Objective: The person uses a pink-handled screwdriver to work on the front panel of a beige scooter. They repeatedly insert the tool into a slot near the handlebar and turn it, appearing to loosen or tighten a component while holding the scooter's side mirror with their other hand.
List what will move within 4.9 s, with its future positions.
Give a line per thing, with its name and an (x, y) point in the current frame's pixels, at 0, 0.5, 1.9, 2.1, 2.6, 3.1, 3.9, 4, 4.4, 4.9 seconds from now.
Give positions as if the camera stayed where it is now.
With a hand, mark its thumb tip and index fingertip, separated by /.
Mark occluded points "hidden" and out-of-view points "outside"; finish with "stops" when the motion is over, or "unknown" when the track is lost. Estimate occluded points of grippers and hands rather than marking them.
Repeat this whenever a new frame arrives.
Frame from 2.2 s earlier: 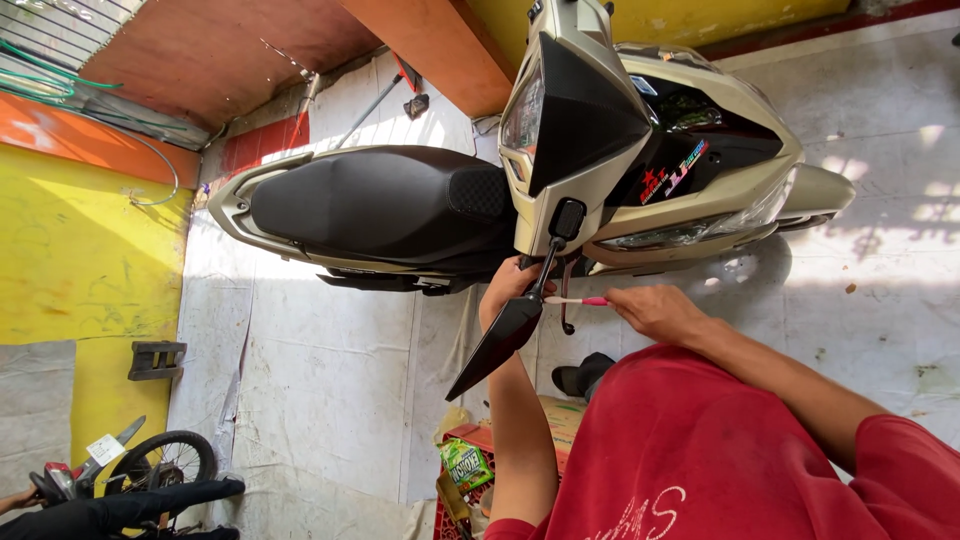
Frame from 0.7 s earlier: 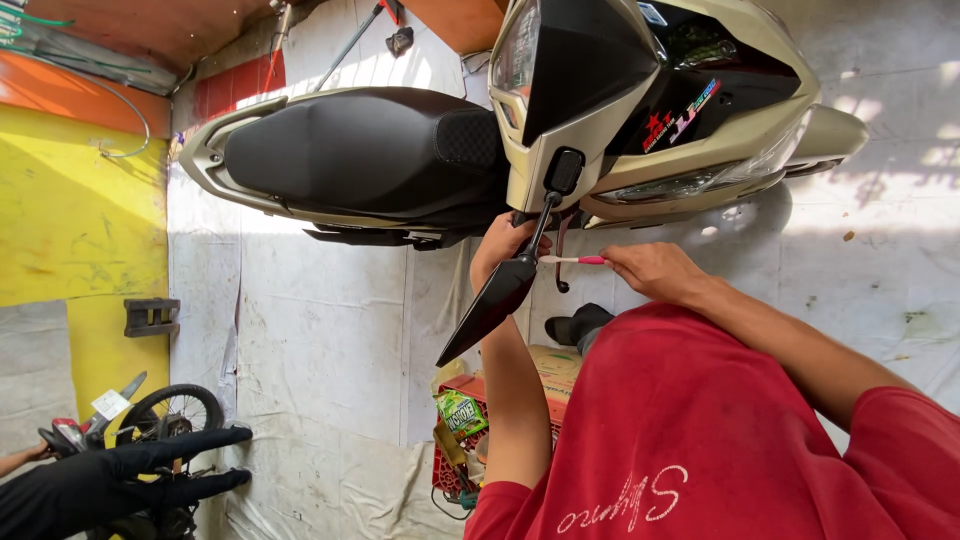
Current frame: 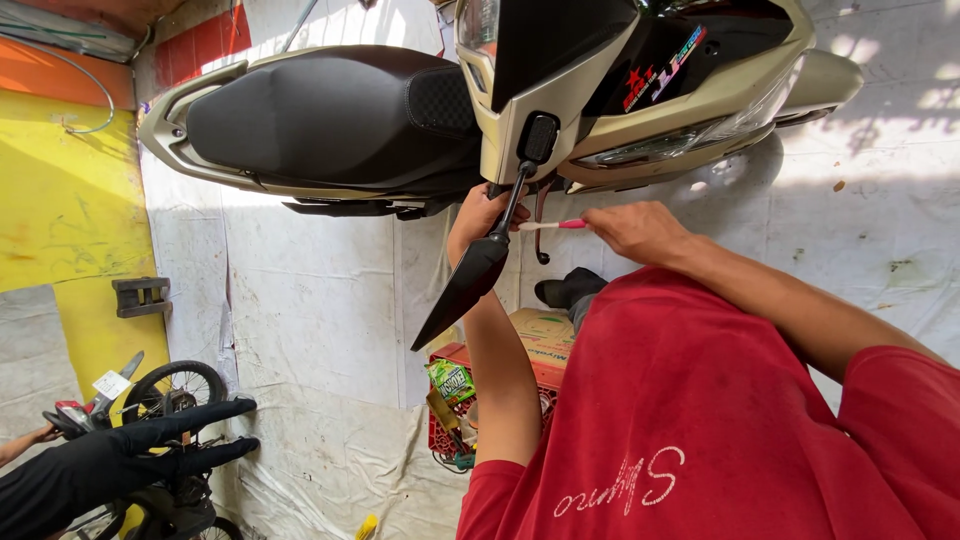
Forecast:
pink and white toothbrush-like tool: (566, 225) (574, 200) (572, 222) (571, 205) (575, 206) (581, 182) (578, 198) (576, 206) (575, 210) (572, 233)
left hand: (520, 186)/(523, 196) (519, 189)/(522, 195) (513, 187)/(526, 183) stops
right hand: (591, 224)/(594, 219) (597, 205)/(602, 201) (594, 225)/(599, 220) (593, 214)/(591, 210) (597, 211)/(597, 203) (601, 197)/(600, 187) (598, 212)/(597, 202) (597, 221)/(592, 211) (595, 222)/(593, 214) (594, 237)/(593, 229)

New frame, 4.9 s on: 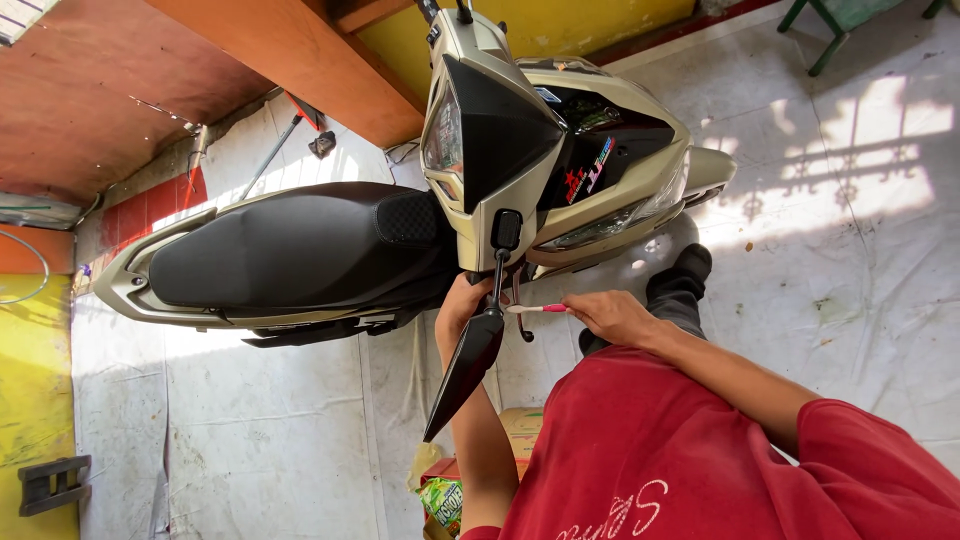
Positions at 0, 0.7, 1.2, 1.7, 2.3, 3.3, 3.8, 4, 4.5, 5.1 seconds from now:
pink and white toothbrush-like tool: (549, 307) (549, 283) (546, 300) (544, 292) (546, 303) (546, 282) (543, 303) (542, 269) (542, 288) (547, 280)
right hand: (568, 307)/(566, 301) (565, 291)/(563, 285) (566, 298)/(564, 293) (566, 294)/(565, 289) (565, 304)/(566, 300) (562, 292)/(567, 291) (562, 304)/(563, 298) (562, 280)/(564, 276) (561, 295)/(564, 291) (564, 286)/(566, 282)

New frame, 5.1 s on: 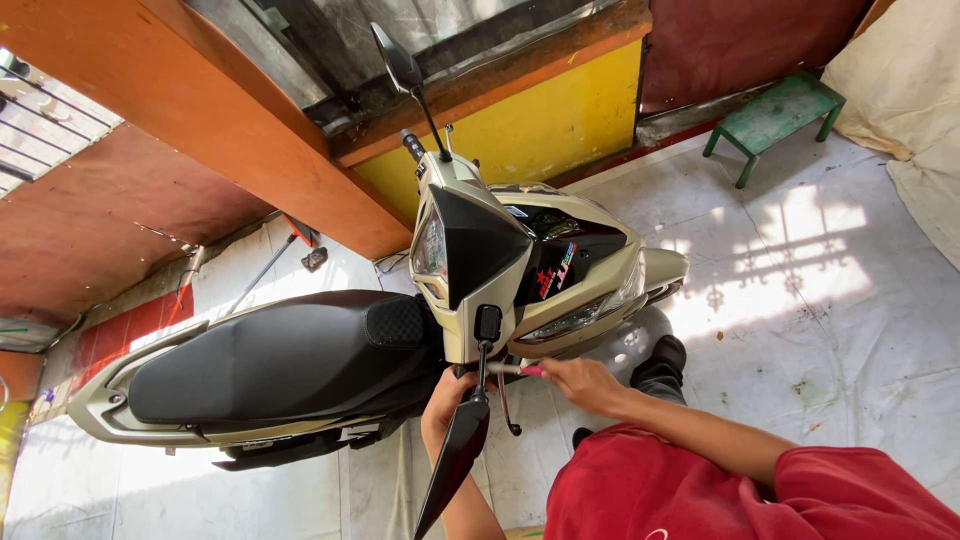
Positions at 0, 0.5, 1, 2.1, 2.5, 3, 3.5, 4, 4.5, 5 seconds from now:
pink and white toothbrush-like tool: (526, 370) (524, 380) (533, 400) (531, 395) (532, 384) (531, 373) (530, 362) (529, 386) (531, 386) (529, 373)
right hand: (544, 375)/(544, 371) (546, 387)/(550, 385) (553, 394)/(555, 392) (553, 397)/(553, 392) (552, 388)/(551, 385) (550, 376)/(553, 372) (548, 370)/(549, 366) (550, 390)/(550, 384) (550, 387)/(552, 382) (550, 378)/(550, 372)

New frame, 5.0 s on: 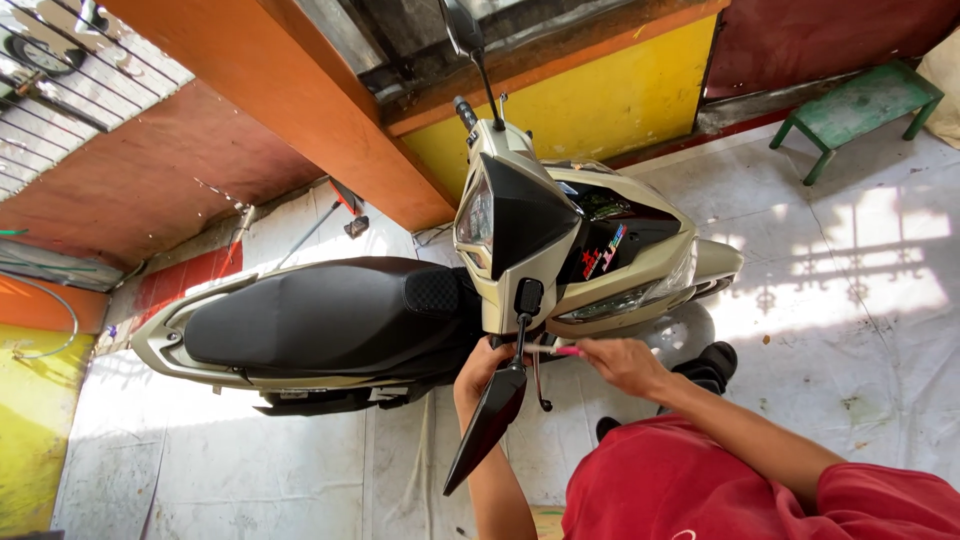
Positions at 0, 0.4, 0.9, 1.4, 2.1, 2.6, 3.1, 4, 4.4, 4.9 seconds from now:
pink and white toothbrush-like tool: (561, 349) (561, 344) (559, 342) (561, 359) (563, 354) (564, 380) (563, 366) (558, 360) stops
right hand: (582, 357)/(583, 351) (581, 354)/(581, 347) (579, 349)/(578, 342) (582, 362)/(582, 359) (584, 362)/(585, 357) (585, 378)/(585, 374) (581, 371)/(581, 365) (577, 364)/(578, 359) (576, 365)/(577, 358) (581, 359)/(580, 351)

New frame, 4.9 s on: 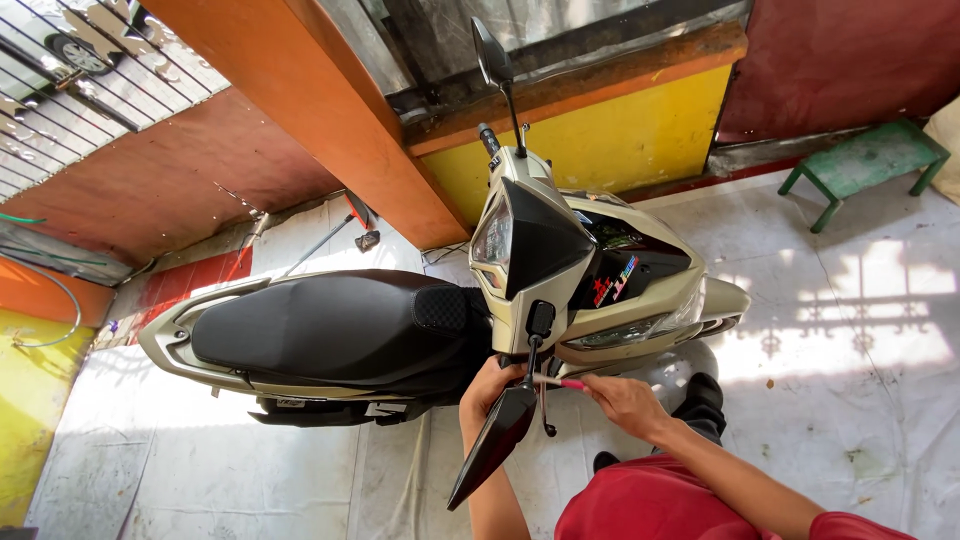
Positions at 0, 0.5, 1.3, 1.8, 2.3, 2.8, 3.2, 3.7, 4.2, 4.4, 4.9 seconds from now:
pink and white toothbrush-like tool: (567, 382) (569, 375) (566, 380) (569, 392) (572, 365) (571, 372) (570, 374) (571, 396) (570, 385) (569, 388) (571, 402)
right hand: (587, 388)/(586, 380) (590, 385)/(590, 381) (587, 388)/(586, 381) (589, 395)/(587, 388) (593, 376)/(595, 370) (591, 382)/(593, 376) (590, 385)/(589, 379) (588, 399)/(587, 392) (590, 388)/(590, 384) (588, 395)/(587, 390) (590, 407)/(589, 401)

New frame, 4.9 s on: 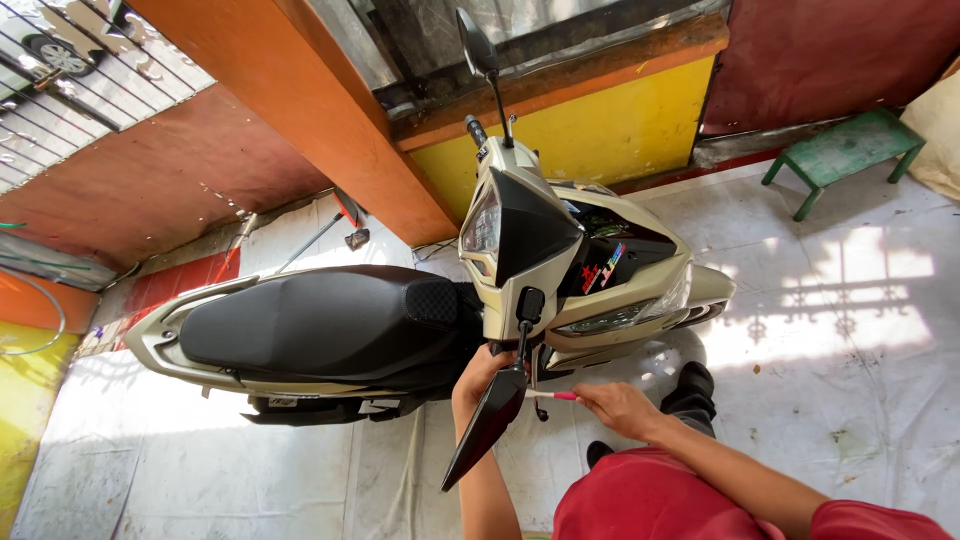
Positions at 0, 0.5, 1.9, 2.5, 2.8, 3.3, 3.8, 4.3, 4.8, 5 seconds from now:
pink and white toothbrush-like tool: (559, 395) (561, 386) (556, 378) (562, 395) (563, 396) (564, 388) (562, 382) (562, 380) (559, 402) (560, 370)

